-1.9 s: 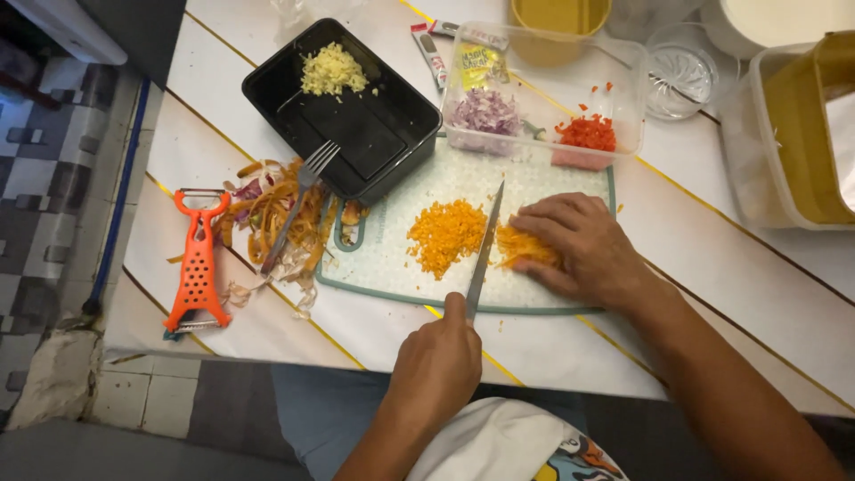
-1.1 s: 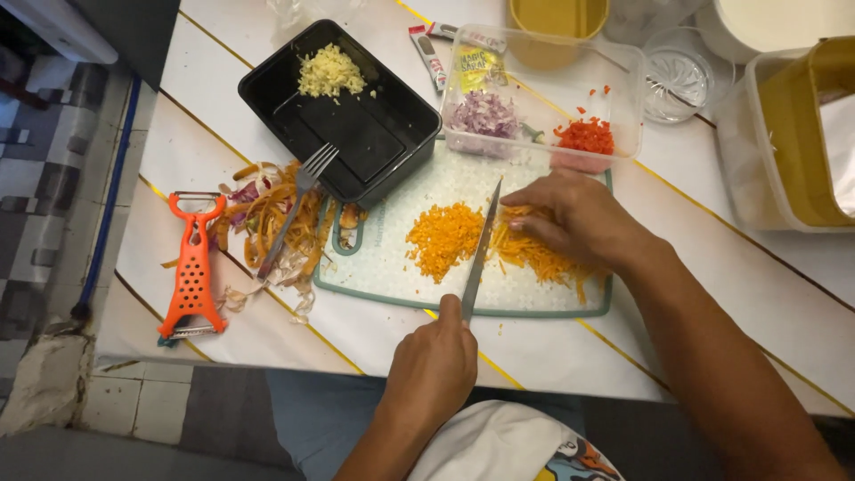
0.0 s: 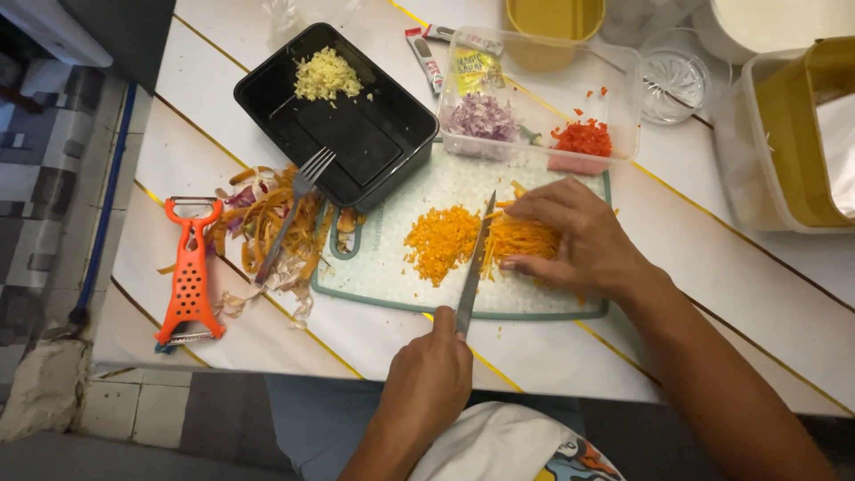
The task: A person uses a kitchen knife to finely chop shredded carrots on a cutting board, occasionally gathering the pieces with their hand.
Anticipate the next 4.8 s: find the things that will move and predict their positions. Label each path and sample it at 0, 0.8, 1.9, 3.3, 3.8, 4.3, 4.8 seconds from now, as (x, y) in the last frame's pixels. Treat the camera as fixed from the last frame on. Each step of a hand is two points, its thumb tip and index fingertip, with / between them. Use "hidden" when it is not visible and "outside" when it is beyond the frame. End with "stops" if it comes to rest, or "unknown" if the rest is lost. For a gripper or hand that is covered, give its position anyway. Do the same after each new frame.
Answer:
pile of shredded carrot strips: (528, 240) (525, 244) (522, 238) (509, 243) (513, 243) (544, 242) (549, 243)
right hand: (506, 269)/(506, 210) (506, 242)/(496, 216) (501, 248)/(500, 212) (483, 277)/(482, 220) (491, 257)/(488, 228) (493, 245)/(492, 238) (490, 239)/(495, 241)

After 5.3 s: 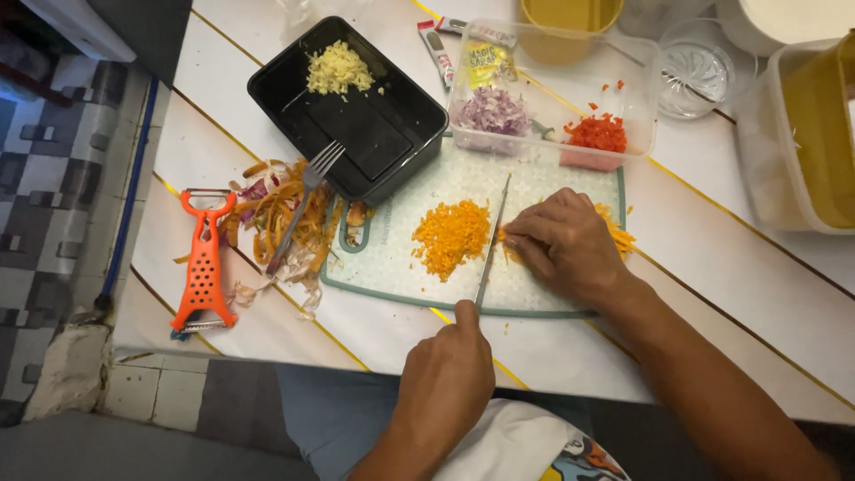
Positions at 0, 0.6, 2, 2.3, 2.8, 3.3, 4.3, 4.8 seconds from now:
kitchen knife with black handle: (486, 269) (494, 270) (500, 267) (494, 268) (505, 262) (503, 274) (508, 272) (506, 282)
pile of shredded carrot strips: (558, 239) (561, 237) (570, 238) stops
left hand: (469, 341)/(468, 336) (477, 342)/(475, 332) (476, 345)/(480, 327) (483, 339)/(475, 337) (478, 337)/(485, 323) (488, 350)/(484, 345) (483, 353)/(491, 331) (489, 357)/(486, 347)
right hand: (505, 238)/(506, 232) (512, 239)/(516, 240) (515, 245)/(519, 242) (516, 248)/(517, 240) (519, 245)/(527, 246) (523, 259)/(527, 248) (525, 249)/(533, 251) (531, 253)/(531, 250)

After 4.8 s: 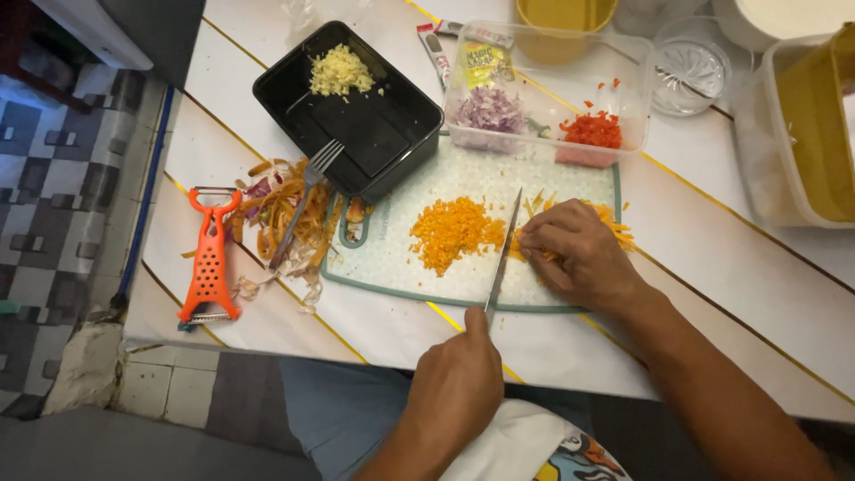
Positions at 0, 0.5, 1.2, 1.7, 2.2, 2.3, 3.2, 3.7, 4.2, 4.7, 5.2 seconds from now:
kitchen knife with black handle: (500, 277) (504, 271) (505, 275) (492, 263) (497, 262) (492, 262) (503, 275) (510, 274) (502, 265) (485, 272) (483, 272)
pile of shredded carrot strips: (566, 235) (566, 234) (568, 235) (566, 238) (569, 236) (569, 234) (568, 232) (570, 234) (568, 234) (550, 250) (539, 247)
left hand: (482, 350)/(480, 339) (485, 347)/(485, 333) (488, 350)/(484, 340) (483, 322)/(475, 320) (473, 336)/(478, 322) (472, 333)/(472, 326) (484, 340)/(482, 330) (493, 343)/(489, 334) (486, 330)/(482, 320) (473, 330)/(468, 326) (470, 327)/(465, 325)
right hand: (523, 247)/(523, 244) (526, 242)/(528, 245) (521, 244)/(529, 245) (519, 256)/(525, 245) (522, 248)/(527, 247) (522, 246)/(527, 246) (519, 247)/(524, 246) (525, 245)/(532, 248) (518, 255)/(531, 250) (533, 235)/(529, 202) (518, 256)/(519, 227)

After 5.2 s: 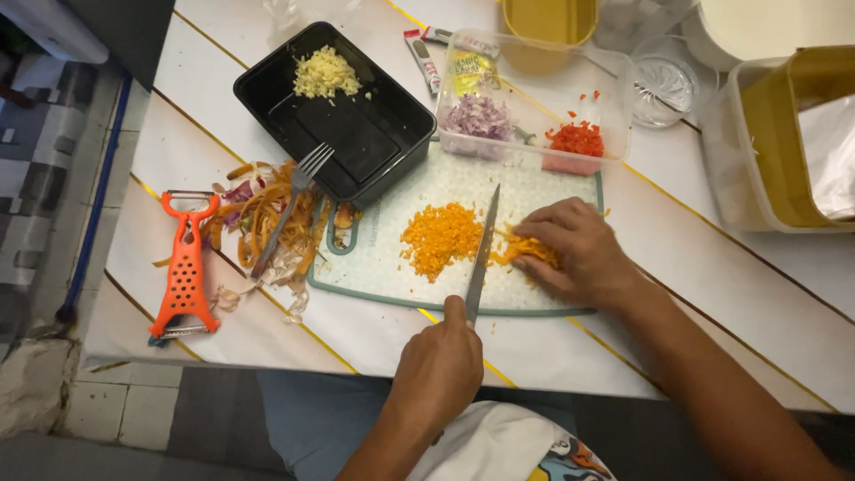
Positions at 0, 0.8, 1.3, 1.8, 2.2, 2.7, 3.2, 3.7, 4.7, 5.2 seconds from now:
kitchen knife with black handle: (478, 275) (475, 275) (476, 274) (475, 274) (474, 278) (472, 278) (476, 275) (481, 272) (527, 315) (622, 404)
pile of shredded carrot strips: (532, 250) (561, 248) (561, 248) (555, 247) (535, 240) stops
left hand: (467, 330)/(462, 328) (467, 325)/(460, 328) (468, 326)/(460, 327) (468, 327)/(458, 331) (467, 328)/(457, 331) (465, 328)/(455, 329) (464, 330)/(455, 333) (470, 329)/(460, 333) (506, 375)/(493, 379) (615, 439)/(606, 448)
right hand: (514, 258)/(515, 230) (628, 232)/(623, 210) (613, 270)/(608, 244) (584, 252)/(585, 240) (580, 240)/(559, 219) (611, 268)/(610, 219) (590, 234)/(593, 222) (635, 223)/(613, 203) (618, 263)/(615, 247) (645, 271)/(626, 246)

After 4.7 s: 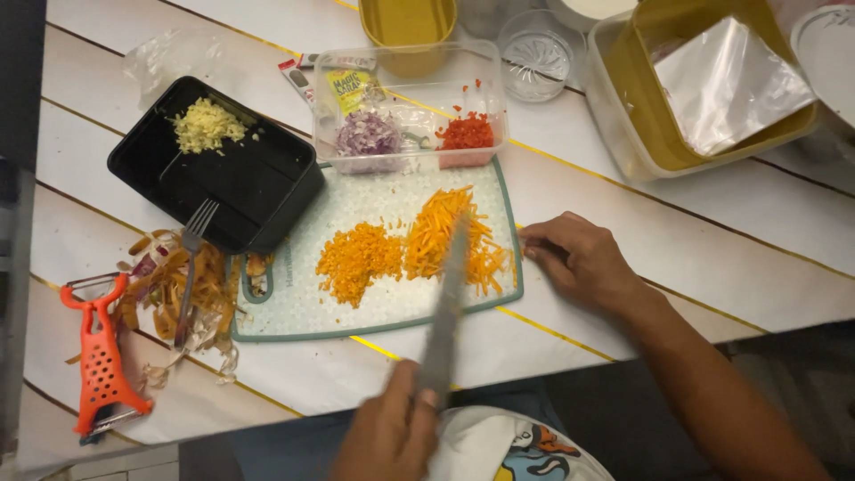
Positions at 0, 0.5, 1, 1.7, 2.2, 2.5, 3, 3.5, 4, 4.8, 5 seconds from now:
kitchen knife with black handle: (446, 325) (548, 393) (576, 411) (582, 409) (583, 416) (582, 413) (579, 402) (582, 393) (579, 380) (499, 381) (497, 377)
left hand: (433, 393)/(426, 398) (543, 433)/(541, 441) (576, 456)/(576, 471) (574, 475)/(558, 476) (591, 453)/(587, 460) (593, 448)/(589, 454) (586, 432)/(583, 437) (577, 410)/(588, 427) (575, 401)/(579, 415) (498, 402)/(498, 424) (494, 404)/(492, 430)
right hand: (528, 250)/(521, 235) (554, 252)/(532, 232) (562, 264)/(541, 247) (567, 262)/(551, 253) (567, 273)/(544, 255) (559, 274)/(538, 260) (555, 272)/(534, 256) (558, 276)/(538, 267) (549, 269)/(536, 265) (550, 277)/(538, 261) (547, 276)/(541, 274)

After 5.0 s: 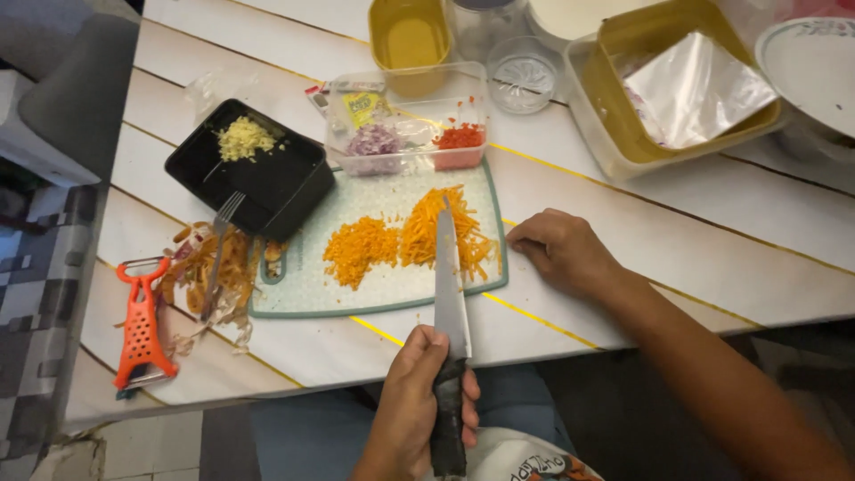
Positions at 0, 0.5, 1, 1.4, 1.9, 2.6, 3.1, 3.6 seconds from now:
kitchen knife with black handle: (450, 311) (374, 298) (364, 288) (352, 282) (350, 279) (350, 287) (359, 293) (360, 285)
pile of shredded carrot strips: (442, 231) (442, 231) (427, 227) (414, 225) (409, 211) (409, 211) (391, 228) (392, 231)
left hand: (447, 335)/(444, 357) (368, 338)/(364, 349) (357, 331)/(354, 335) (348, 323)/(349, 331) (344, 320)/(346, 323) (346, 323)/(348, 330) (351, 334)/(349, 335) (345, 337)/(349, 340)
right hand: (514, 243)/(509, 241) (448, 233)/(431, 226) (428, 256)/(426, 229) (409, 272)/(395, 200) (431, 151)/(413, 115) (452, 209)/(451, 175) (377, 259)/(355, 202) (372, 252)/(372, 218)

